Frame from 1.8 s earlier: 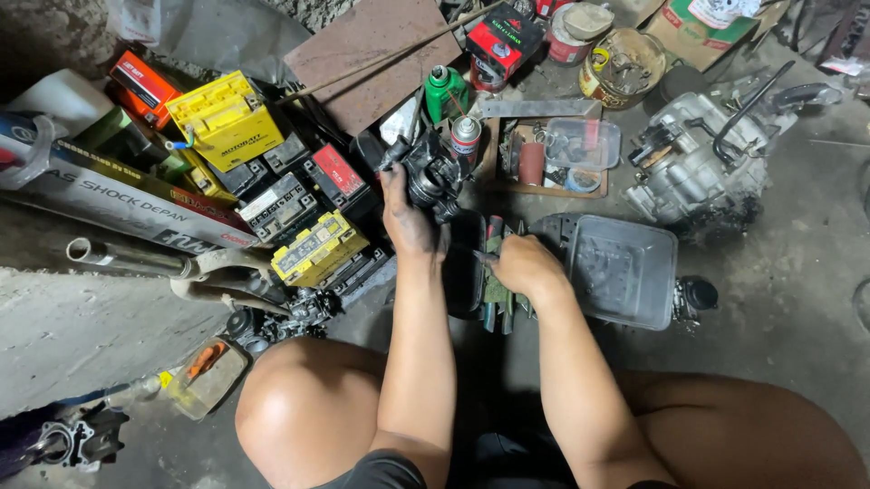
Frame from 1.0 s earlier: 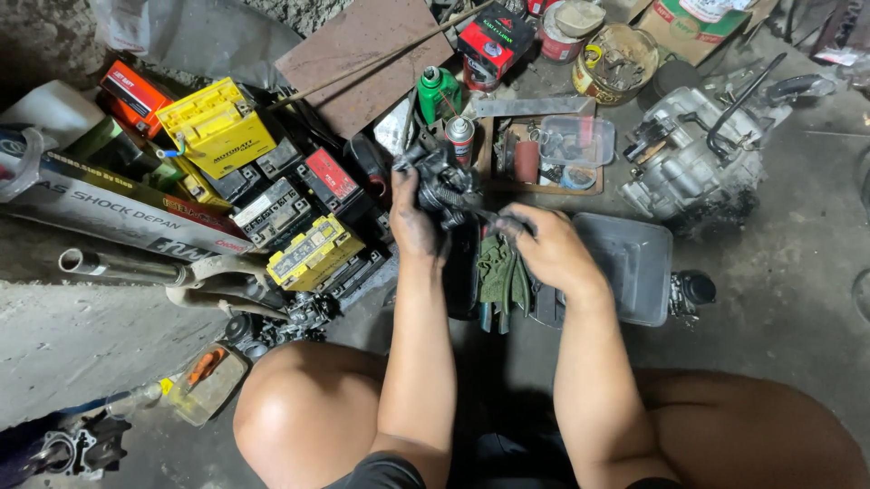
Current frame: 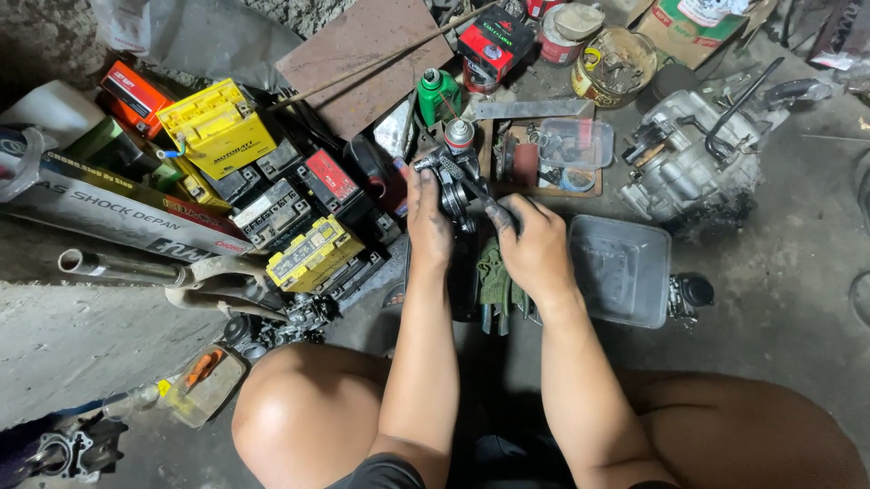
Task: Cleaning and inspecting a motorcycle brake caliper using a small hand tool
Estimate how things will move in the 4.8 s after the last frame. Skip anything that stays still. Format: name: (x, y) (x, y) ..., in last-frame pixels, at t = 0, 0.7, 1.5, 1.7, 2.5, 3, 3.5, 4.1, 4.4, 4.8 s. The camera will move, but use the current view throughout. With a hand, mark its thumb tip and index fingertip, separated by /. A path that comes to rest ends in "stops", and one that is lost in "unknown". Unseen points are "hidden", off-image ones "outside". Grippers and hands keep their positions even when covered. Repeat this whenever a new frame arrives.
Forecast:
black motorcycle brake caliper: (454, 187) (447, 184) (443, 176) (439, 173) (423, 183) (409, 184) (409, 185) (417, 186) (423, 187) (425, 188)
small green-handled wire brush: (487, 198) (488, 203) (480, 218) (483, 213) (478, 224) (484, 240) (478, 266) (490, 220) (484, 220) (483, 218)
left hand: (425, 179)/(416, 163) (421, 167)/(418, 147) (421, 165)/(428, 145) (418, 166)/(424, 145) (383, 167)/(375, 156) (373, 162)/(360, 162) (366, 161)/(358, 162) (367, 181)/(381, 166) (370, 173)/(381, 159) (377, 177)/(383, 162)
right hand: (497, 209)/(496, 210) (505, 219)/(505, 212) (495, 238)/(490, 215) (500, 236)/(493, 214) (487, 237)/(484, 226) (504, 253)/(498, 244) (485, 266)/(482, 256) (501, 235)/(499, 224) (494, 233)/(489, 228) (493, 234)/(489, 235)

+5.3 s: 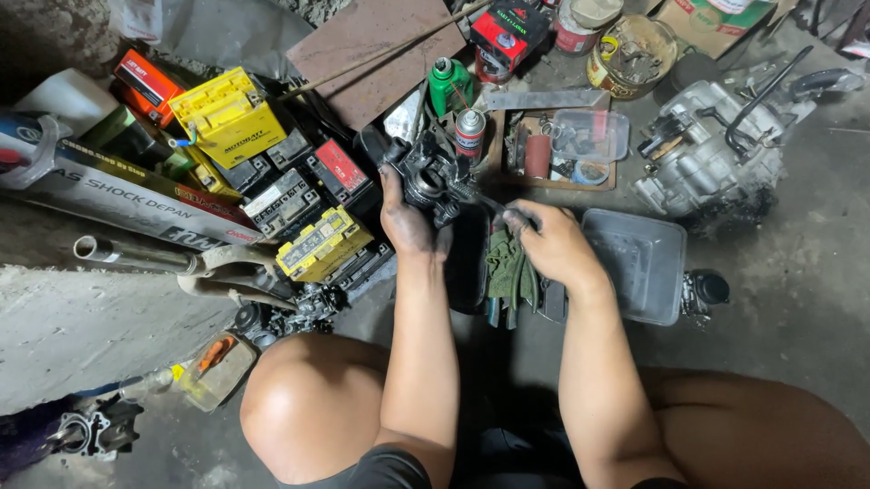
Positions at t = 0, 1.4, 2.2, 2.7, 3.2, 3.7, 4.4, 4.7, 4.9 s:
black motorcycle brake caliper: (431, 178) (443, 185) (441, 178) (437, 178) (450, 184) (441, 182) stops
left hand: (383, 169)/(388, 152) (400, 166)/(410, 156) (397, 164)/(399, 150) (392, 165)/(386, 157) (419, 164)/(422, 145) (404, 174)/(401, 159) (401, 175)/(411, 151) (397, 178)/(406, 153) (411, 172)/(419, 150)

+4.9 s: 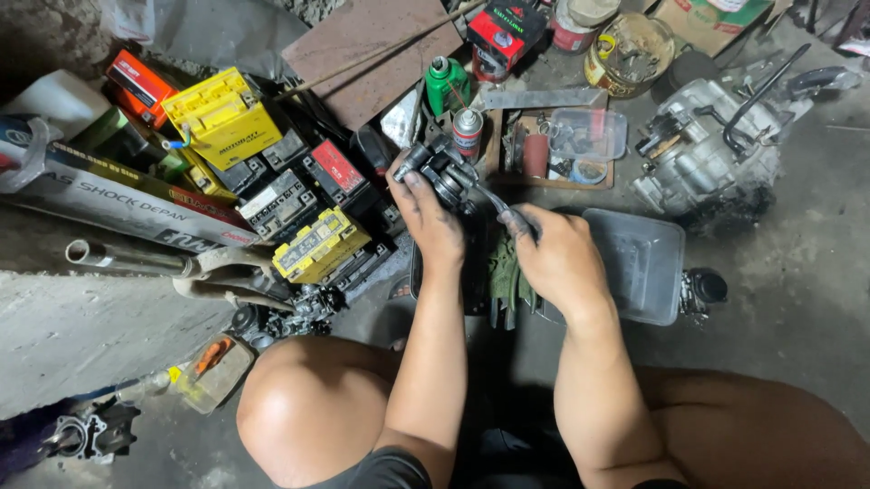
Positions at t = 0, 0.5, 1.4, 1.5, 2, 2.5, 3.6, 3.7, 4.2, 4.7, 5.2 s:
small green-handled wire brush: (495, 201) (491, 202) (496, 197) (493, 191) (495, 196) (506, 194) (508, 202) (513, 201) (531, 190) (524, 201) (519, 201)
left hand: (410, 171)/(418, 149) (399, 165)/(387, 153) (400, 157)/(400, 156) (411, 153)/(409, 155) (429, 149)/(410, 161) (438, 147)/(415, 152) (421, 157)/(416, 153) (414, 157)/(413, 157) (406, 156)/(423, 166) (417, 160)/(438, 157) (415, 166)/(432, 160)
right hand: (520, 228)/(518, 210) (508, 221)/(506, 206) (512, 211)/(519, 198) (511, 203)/(513, 196) (509, 214)/(510, 203) (517, 209)/(532, 191) (526, 218)/(528, 209) (535, 219)/(539, 209) (545, 207)/(544, 200) (529, 210)/(528, 198) (527, 208)/(524, 197)

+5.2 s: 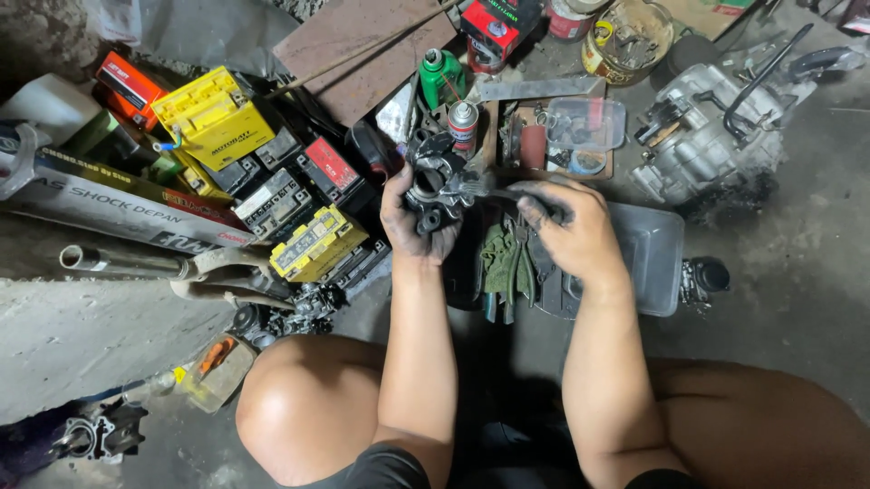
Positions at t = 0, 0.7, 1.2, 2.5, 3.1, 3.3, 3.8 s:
black motorcycle brake caliper: (438, 181) (448, 199) (466, 200) (445, 200) (430, 209) (423, 208) (384, 175)
small green-handled wire brush: (511, 194) (521, 195) (523, 187) (513, 195) (500, 208) (507, 204) (501, 216)
left hand: (404, 162)/(421, 155) (423, 183)/(442, 153) (447, 181)/(453, 145) (412, 182)/(431, 156) (405, 183)/(435, 166) (395, 188)/(435, 168) (346, 174)/(369, 162)
right hand: (519, 200)/(517, 190) (529, 201)/(532, 187) (534, 188)/(535, 178) (520, 200)/(520, 192) (516, 210)/(515, 200) (514, 204)/(515, 196) (522, 229)/(525, 217)

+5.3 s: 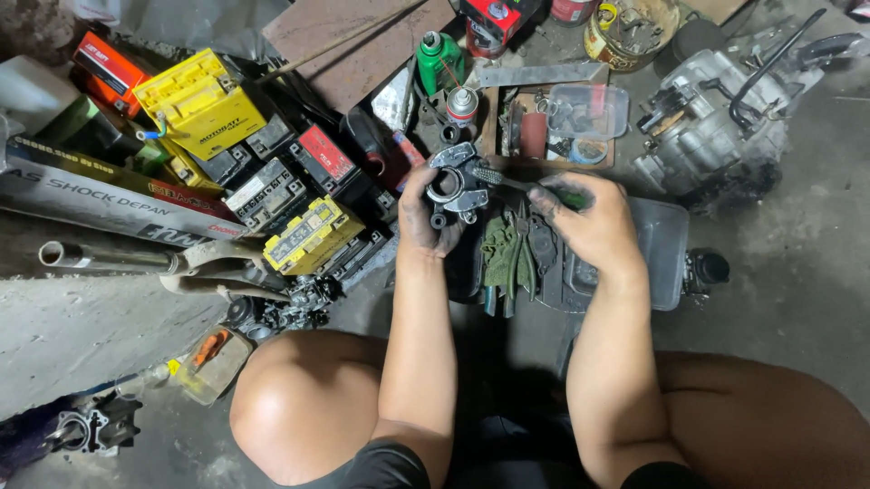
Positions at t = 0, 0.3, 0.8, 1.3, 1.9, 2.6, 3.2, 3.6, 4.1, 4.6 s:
black motorcycle brake caliper: (455, 183) (460, 189) (456, 192) (451, 191) (467, 193) (462, 191) (460, 192) (474, 187) (462, 203) (468, 206)
left hand: (430, 164)/(440, 159) (442, 153)/(454, 151) (440, 162)/(483, 146) (429, 167)/(482, 141) (456, 167)/(463, 156) (453, 169)/(461, 156) (449, 166)/(454, 149) (413, 144)/(482, 157) (442, 163)/(469, 167) (441, 172)/(467, 158)
right hand: (537, 195)/(542, 186) (537, 192)/(547, 182) (533, 193)/(539, 188) (535, 208)/(542, 197) (533, 201)/(540, 193) (556, 204)/(560, 195) (548, 208)/(553, 194) (538, 204)/(541, 190) (547, 200)/(555, 185) (536, 206)/(542, 192)

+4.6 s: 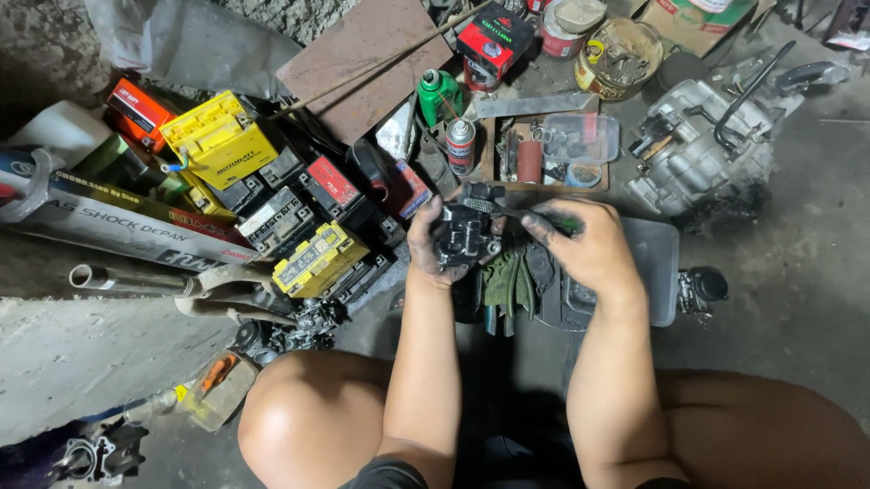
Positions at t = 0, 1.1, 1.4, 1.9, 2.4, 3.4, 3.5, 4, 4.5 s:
black motorcycle brake caliper: (465, 230) (449, 217) (452, 212) (456, 214) (454, 209) (442, 206) (447, 206) (415, 193) (415, 187)
small green-handled wire brush: (517, 213) (510, 219) (515, 215) (520, 216) (517, 219) (518, 224) (508, 227) (508, 232) (491, 246)
left hand: (439, 199)/(463, 185) (409, 177)/(436, 187) (412, 174)/(441, 181) (414, 180)/(446, 181) (416, 176)/(443, 179) (403, 176)/(425, 180) (409, 173)/(431, 177) (369, 172)/(394, 170) (359, 179)/(394, 169)
right hand: (527, 227)/(533, 214) (525, 232)/(529, 220) (531, 226)/(535, 215) (539, 226)/(542, 215) (532, 232)/(537, 217) (540, 235)/(543, 223) (526, 238)/(528, 225) (524, 241)/(532, 235) (500, 255)/(504, 243)

